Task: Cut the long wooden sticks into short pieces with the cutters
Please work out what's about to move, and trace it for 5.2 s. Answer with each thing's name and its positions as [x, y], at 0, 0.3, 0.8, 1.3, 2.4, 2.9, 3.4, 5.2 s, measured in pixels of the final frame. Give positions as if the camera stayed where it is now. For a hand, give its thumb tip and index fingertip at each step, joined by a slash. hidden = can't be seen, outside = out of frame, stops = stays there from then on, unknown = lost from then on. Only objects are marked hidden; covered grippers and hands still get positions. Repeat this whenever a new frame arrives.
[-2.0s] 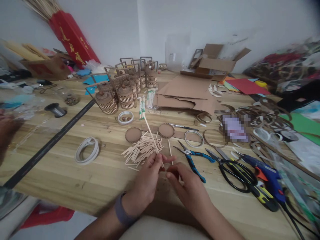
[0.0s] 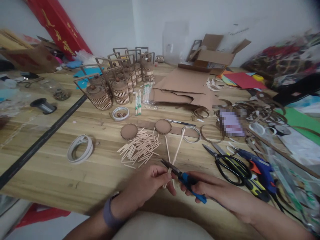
blue-handled cutting pliers: [185, 178] [183, 177] [183, 177] [183, 179] [188, 177] [171, 159] [187, 154] [193, 180]
long wooden stick: [177, 154] [178, 154] [178, 154] [180, 156] [164, 140] [193, 152] [197, 147] [172, 155]
small bunch of short wooden pieces: [169, 173] [169, 173] [169, 174] [170, 175] [154, 161] [156, 161] [158, 161] [166, 168]
left hand: [175, 173]/[178, 185] [175, 174]/[180, 191] [176, 175]/[180, 196] [175, 178]/[178, 189] [159, 163]/[159, 173] [156, 168]/[164, 169] [165, 161]/[160, 172] [173, 172]/[174, 174]
right hand: [192, 189]/[182, 187] [193, 192]/[180, 187] [191, 196]/[179, 190] [189, 197]/[180, 193] [185, 188]/[182, 188] [171, 161]/[171, 161] [175, 157]/[176, 162] [189, 190]/[190, 193]

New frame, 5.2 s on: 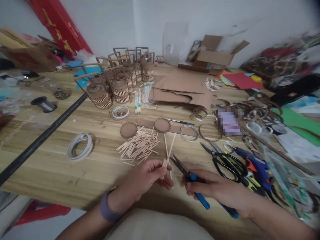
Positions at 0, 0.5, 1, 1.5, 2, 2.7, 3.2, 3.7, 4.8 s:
blue-handled cutting pliers: [190, 177] [183, 177] [183, 178] [183, 179] [182, 176] [180, 174] [175, 159] [181, 152] [172, 163]
long wooden stick: [170, 153] [178, 159] [179, 160] [180, 160] [182, 159] [180, 157] [188, 151] hidden [164, 149]
small bunch of short wooden pieces: [164, 165] [170, 173] [170, 173] [171, 173] [170, 171] [168, 168] [163, 165] [158, 159] hidden
left hand: [171, 168]/[172, 171] [180, 177]/[178, 187] [178, 176]/[177, 185] [178, 176]/[176, 184] [175, 170]/[174, 183] [171, 167]/[165, 182] [161, 167]/[163, 173] [159, 160]/[158, 169] [169, 161]/[167, 166]
right hand: [186, 186]/[187, 189] [179, 191]/[175, 192] [182, 193]/[177, 194] [177, 189]/[178, 191] [178, 187]/[177, 186] [174, 182]/[177, 184] [173, 161]/[174, 159] [177, 153]/[179, 156] [166, 170]/[166, 150]

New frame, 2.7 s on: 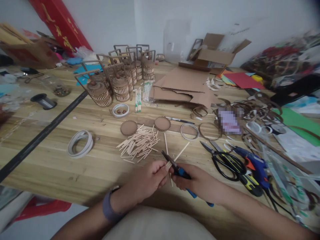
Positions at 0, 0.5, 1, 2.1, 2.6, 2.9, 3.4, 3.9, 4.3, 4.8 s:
blue-handled cutting pliers: [180, 171] [175, 157] [181, 151] [172, 161] [188, 167] [187, 175] [182, 174] [183, 174] [181, 171] [181, 171]
long wooden stick: [180, 155] [188, 149] hidden [164, 147] [165, 153] [175, 159] [178, 162] [179, 161] stops
small bunch of short wooden pieces: [168, 165] [163, 163] [158, 156] hidden [160, 161] [168, 167] [170, 170] [170, 169] [169, 166] [170, 165]
left hand: [171, 165]/[165, 179] [161, 164]/[163, 170] [159, 158]/[157, 166] [169, 159]/[167, 164] [168, 160]/[167, 167] [176, 168]/[174, 178] [179, 170]/[175, 182] [179, 169]/[171, 183] [174, 167]/[172, 181] [176, 164]/[172, 179]
right hand: [173, 179]/[177, 182] [173, 159]/[173, 157] [177, 151]/[179, 154] [166, 167]/[166, 148] [178, 172]/[179, 175] [180, 185]/[179, 186] [178, 184]/[177, 186] [176, 181]/[178, 185] [175, 181]/[175, 181] [177, 182]/[178, 182]

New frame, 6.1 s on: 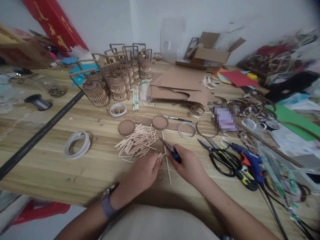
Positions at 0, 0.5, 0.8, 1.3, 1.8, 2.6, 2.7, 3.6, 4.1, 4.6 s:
blue-handled cutting pliers: [174, 154] [171, 157] [172, 159] [178, 150] [166, 152] [180, 151] [181, 151] [170, 159] [179, 157] [179, 157]
long wooden stick: [166, 159] [166, 159] [166, 159] [166, 159] [170, 152] [176, 143] [175, 142] [162, 136] [179, 136] [172, 140]
small bunch of short wooden pieces: [160, 157] [162, 159] [161, 156] [153, 154] [144, 143] hidden hidden hidden hidden hidden
left hand: [159, 158]/[159, 167] [172, 158]/[169, 169] [169, 155]/[169, 163] [158, 150]/[159, 158] [143, 146]/[142, 149] [173, 166]/[178, 176] [173, 166]/[178, 176] [168, 158]/[169, 163] [176, 165]/[179, 178] [172, 161]/[175, 170]
right hand: [171, 153]/[174, 158] [168, 162]/[166, 153] [164, 166]/[165, 146] [169, 155]/[170, 144] [172, 159]/[169, 152] [173, 153]/[173, 154] [172, 153]/[173, 154] [162, 169]/[163, 151] [166, 159]/[173, 165] [167, 160]/[172, 166]

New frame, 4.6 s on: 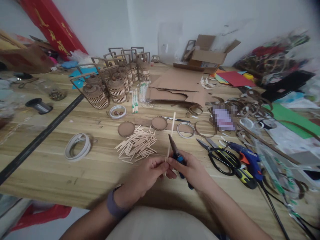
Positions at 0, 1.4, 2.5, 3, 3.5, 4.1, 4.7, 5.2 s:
blue-handled cutting pliers: [178, 157] [181, 161] [178, 171] [180, 172] [180, 173] [178, 172] [176, 169] [171, 152]
long wooden stick: [170, 141] [159, 140] [174, 151] [176, 150] [179, 148] [176, 151] [173, 144] [186, 142]
small bunch of short wooden pieces: hidden hidden [166, 169] [168, 169] [168, 169] [167, 167] [161, 161] [161, 160]
left hand: [171, 161]/[174, 170] [163, 155]/[165, 161] [174, 170]/[179, 181] [175, 170]/[181, 183] [172, 170]/[175, 183] [172, 167]/[171, 181] [164, 160]/[161, 171] [162, 163]/[163, 172]
right hand: [166, 160]/[171, 166] [175, 170]/[175, 168] [188, 191]/[173, 179] [191, 194]/[177, 184] [186, 189]/[174, 183] [186, 193]/[174, 184] [174, 180]/[168, 178] [175, 157]/[169, 151]

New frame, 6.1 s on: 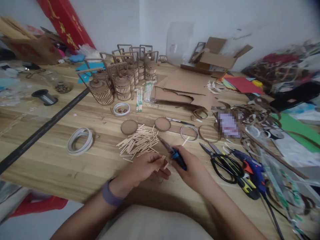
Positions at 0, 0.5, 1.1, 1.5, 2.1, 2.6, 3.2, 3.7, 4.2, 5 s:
blue-handled cutting pliers: [175, 154] [172, 158] [170, 158] [173, 155] [187, 176] [181, 173] [182, 174] [181, 175] [182, 175] [175, 154]
long wooden stick: [182, 146] [180, 147] [167, 144] [168, 139] [172, 152] [177, 157] [179, 156] [179, 157] [179, 158] hidden
small bunch of short wooden pieces: [162, 159] [164, 169] [164, 161] [165, 155] [165, 165] [169, 168] [169, 167] [170, 168] [170, 168] hidden
left hand: [170, 158]/[167, 167] [177, 166]/[175, 173] [173, 158]/[170, 162] [173, 155]/[174, 164] [173, 165]/[172, 172] [178, 169]/[175, 180] [175, 171]/[173, 184] [179, 167]/[174, 181] [177, 168]/[174, 180] [161, 164]/[164, 167]
right hand: [172, 158]/[172, 156] [170, 163]/[166, 156] [166, 167]/[167, 155] [165, 166]/[168, 154] [184, 183]/[181, 186] [179, 183]/[176, 185] [180, 187]/[178, 185] [179, 190]/[174, 186] [179, 188]/[173, 183] [175, 158]/[175, 154]

